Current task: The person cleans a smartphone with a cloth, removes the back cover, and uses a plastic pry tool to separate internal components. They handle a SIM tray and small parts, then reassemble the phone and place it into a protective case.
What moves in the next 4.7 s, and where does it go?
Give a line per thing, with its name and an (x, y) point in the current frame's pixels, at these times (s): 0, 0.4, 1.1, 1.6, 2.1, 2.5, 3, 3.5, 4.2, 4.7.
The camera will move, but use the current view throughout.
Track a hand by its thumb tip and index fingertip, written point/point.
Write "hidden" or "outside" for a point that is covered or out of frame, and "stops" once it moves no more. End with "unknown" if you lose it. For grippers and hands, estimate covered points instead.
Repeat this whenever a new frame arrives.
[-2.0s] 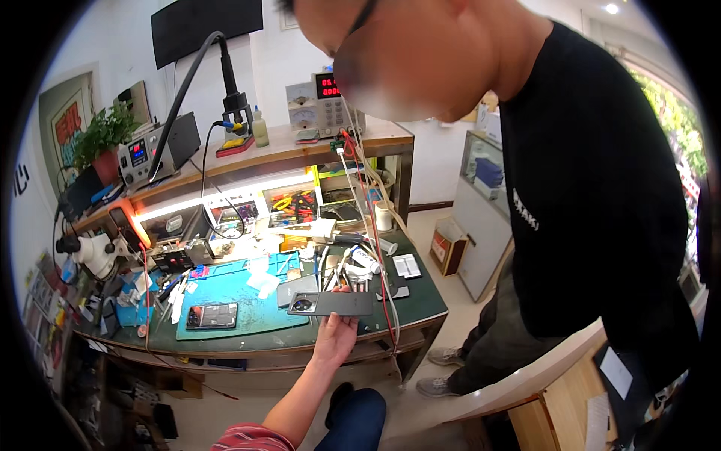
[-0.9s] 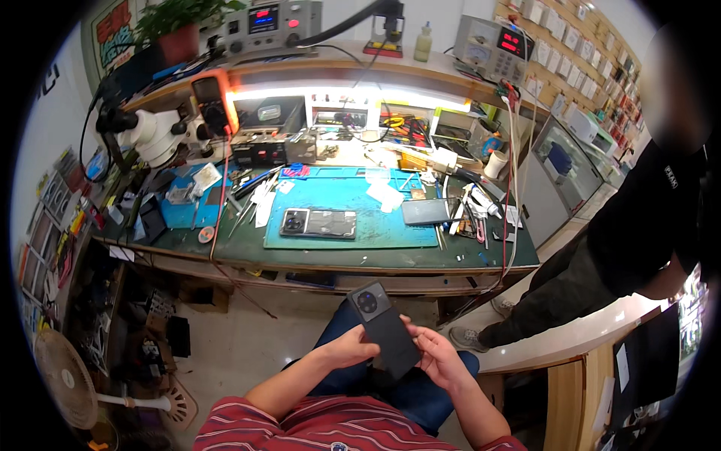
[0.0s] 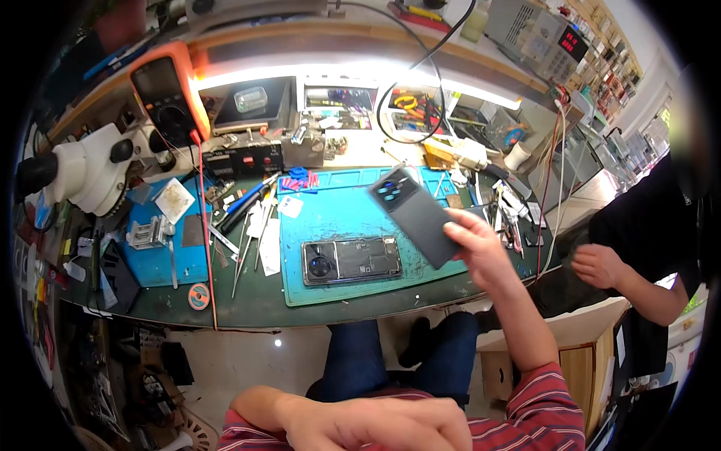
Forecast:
black phone back cover with camera lens: (418, 216) (479, 147) (562, 177) stops
left hand: outside (326, 351)/(366, 355) (387, 352)/(403, 363) (456, 385)/(450, 403) (360, 335)/(349, 313) (558, 162)/(543, 133) (544, 235)/(529, 205) (462, 300)/(438, 280) (371, 357)/(343, 347) (339, 300)/(313, 273)
right hand: (448, 223)/(437, 209) (475, 162)/(477, 150) (418, 278)/(420, 257) (477, 389)/(479, 377) (553, 442)/(562, 437) (583, 437)/(601, 434) outside (598, 428)/(598, 440) (599, 450)/(600, 449) unknown

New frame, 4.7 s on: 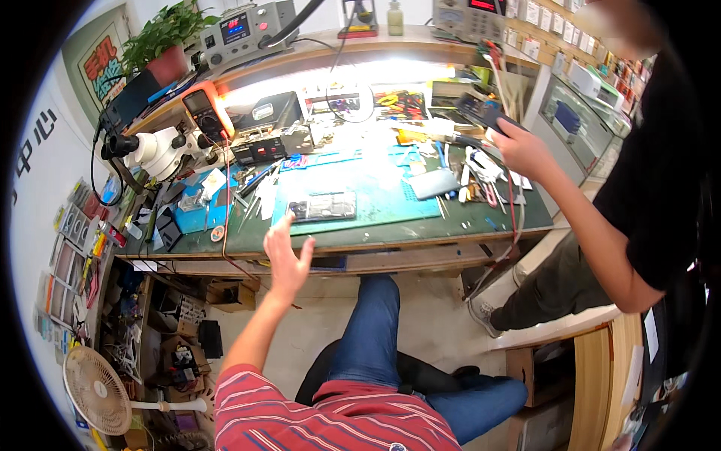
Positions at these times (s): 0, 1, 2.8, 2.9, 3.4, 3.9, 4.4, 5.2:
square black camera lens cover: (299, 210) (303, 215) (218, 208) stops
green and clear plastic film pieces: (384, 172) (384, 172) (384, 172) (384, 172) (384, 172) (384, 172) (387, 138) (377, 135)
left hand: (316, 244)/(294, 217) (301, 234)/(296, 188) (298, 240)/(297, 191) (299, 240)/(299, 191) (261, 203)/(262, 187) (332, 235)/(341, 197) (327, 237)/(333, 200) (325, 236)/(336, 202)

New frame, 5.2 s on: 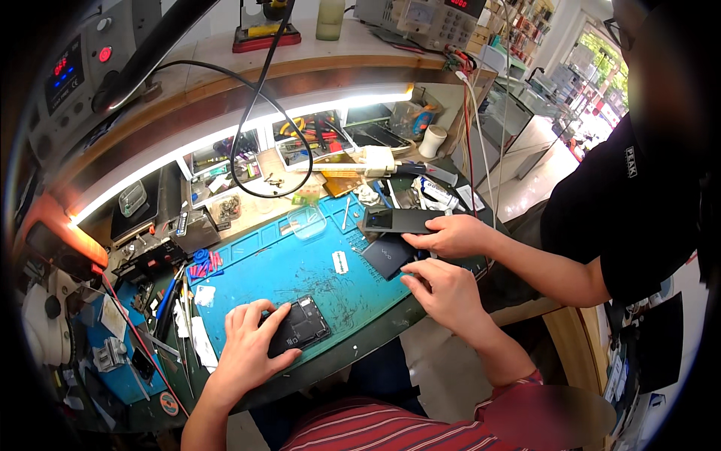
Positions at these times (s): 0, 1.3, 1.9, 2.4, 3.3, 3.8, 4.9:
dark blue vivo back cover with camera cutout: (390, 255) (390, 255) (399, 248) (402, 252) (423, 258) (420, 322) hidden
left hand: (293, 356)/(286, 309) (294, 354)/(288, 307) (286, 356)/(279, 299) (285, 355)/(277, 302) (287, 348)/(273, 300) (366, 342)/(369, 350) (253, 340)/(262, 323)
right hand: (406, 281)/(409, 273) (317, 182)/(367, 158) (399, 212)/(400, 207) (409, 236)/(407, 214) (457, 266)/(454, 263) (446, 319)/(439, 320) (394, 343)/(396, 346)

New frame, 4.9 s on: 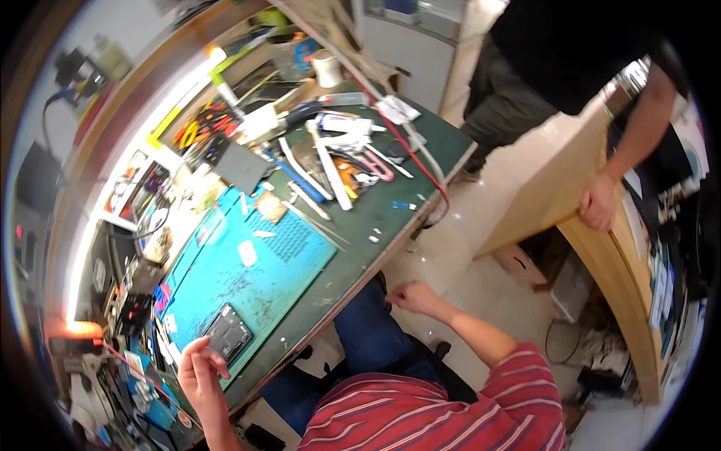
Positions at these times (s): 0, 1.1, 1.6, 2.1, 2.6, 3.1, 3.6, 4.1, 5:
small clear plastic tray: (211, 225) (211, 225) (211, 225) (211, 225) (211, 225) (211, 225) (214, 228) (184, 280) (187, 277)
small bronze precision screwdriver: (309, 201) (301, 199) (178, 285) (185, 300) (175, 314) (181, 299) (186, 315) (179, 302) (185, 290)
left hand: (196, 354)/(204, 336) (252, 344)/(227, 309) (206, 312)/(206, 299) (224, 324)/(222, 303) (214, 311)/(196, 281) (228, 303)/(205, 270) (224, 244)/(216, 240) (197, 297)/(188, 286) (206, 291)/(203, 287)
right hand: (388, 300)/(393, 300) (323, 200)/(319, 185) (201, 274)/(181, 256) (211, 292)/(184, 284) (204, 303)/(174, 303) (210, 288)/(176, 281) (211, 317)/(183, 307) (206, 303)/(174, 285) (211, 278)/(175, 259)

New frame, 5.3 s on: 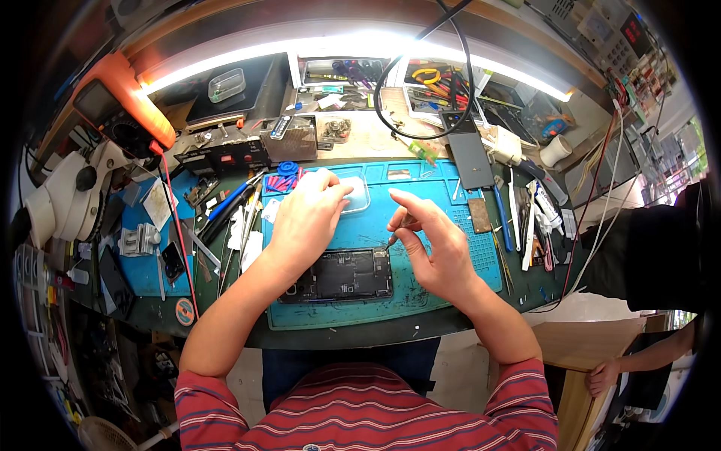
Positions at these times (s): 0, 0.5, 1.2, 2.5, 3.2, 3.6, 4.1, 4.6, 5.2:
small bronze precision screwdriver: (401, 228) (402, 231) (397, 224) (399, 228) (411, 223) (397, 238) (382, 249) (393, 230) (394, 235)
left hand: (346, 201)/(349, 189) (390, 245)/(406, 205) (394, 247)/(400, 198) (400, 244)/(401, 198) (391, 249)/(383, 237) (346, 195)/(346, 185) (390, 260)/(395, 235) (396, 251)/(394, 215) (390, 251)/(396, 213)
right hand: (401, 230)/(393, 192) (395, 237)/(386, 209) (403, 227)/(386, 197) (401, 227)/(386, 189) (409, 222)/(407, 180) (396, 233)/(389, 191) (385, 255)/(372, 235) (397, 232)/(372, 205) (404, 235)/(378, 200)

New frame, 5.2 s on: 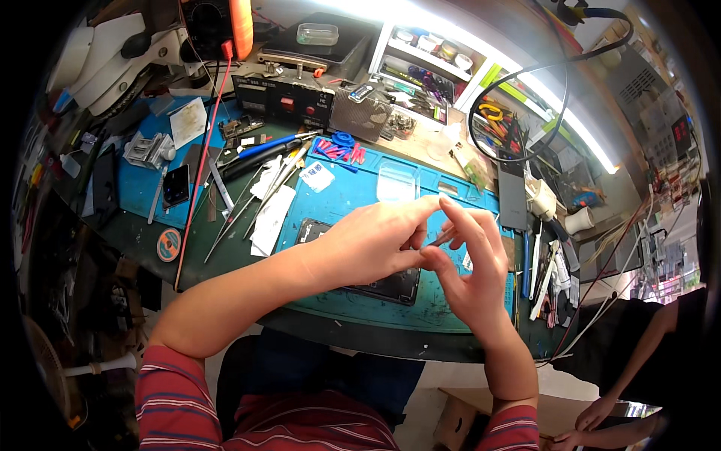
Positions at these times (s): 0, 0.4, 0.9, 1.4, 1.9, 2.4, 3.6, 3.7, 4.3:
small bronze precision screwdriver: (443, 239) (436, 244) (451, 242) (453, 252) (456, 254) (454, 247) (451, 248) (450, 248) (457, 259)
left hand: (424, 257)/(441, 221) (429, 262)/(441, 222) (412, 270)/(408, 251) (399, 190)/(403, 178) (440, 277)/(445, 266) (440, 270)/(451, 241) (437, 277)/(452, 230) (436, 277)/(448, 230) (400, 203)/(404, 197)
right hand: (447, 244)/(443, 196) (437, 248)/(444, 197) (450, 242)/(470, 195) (449, 254)/(470, 207) (443, 262)/(449, 227) (447, 254)/(455, 214) (443, 256)/(452, 207) (444, 255)/(453, 208) (458, 257)/(474, 212)

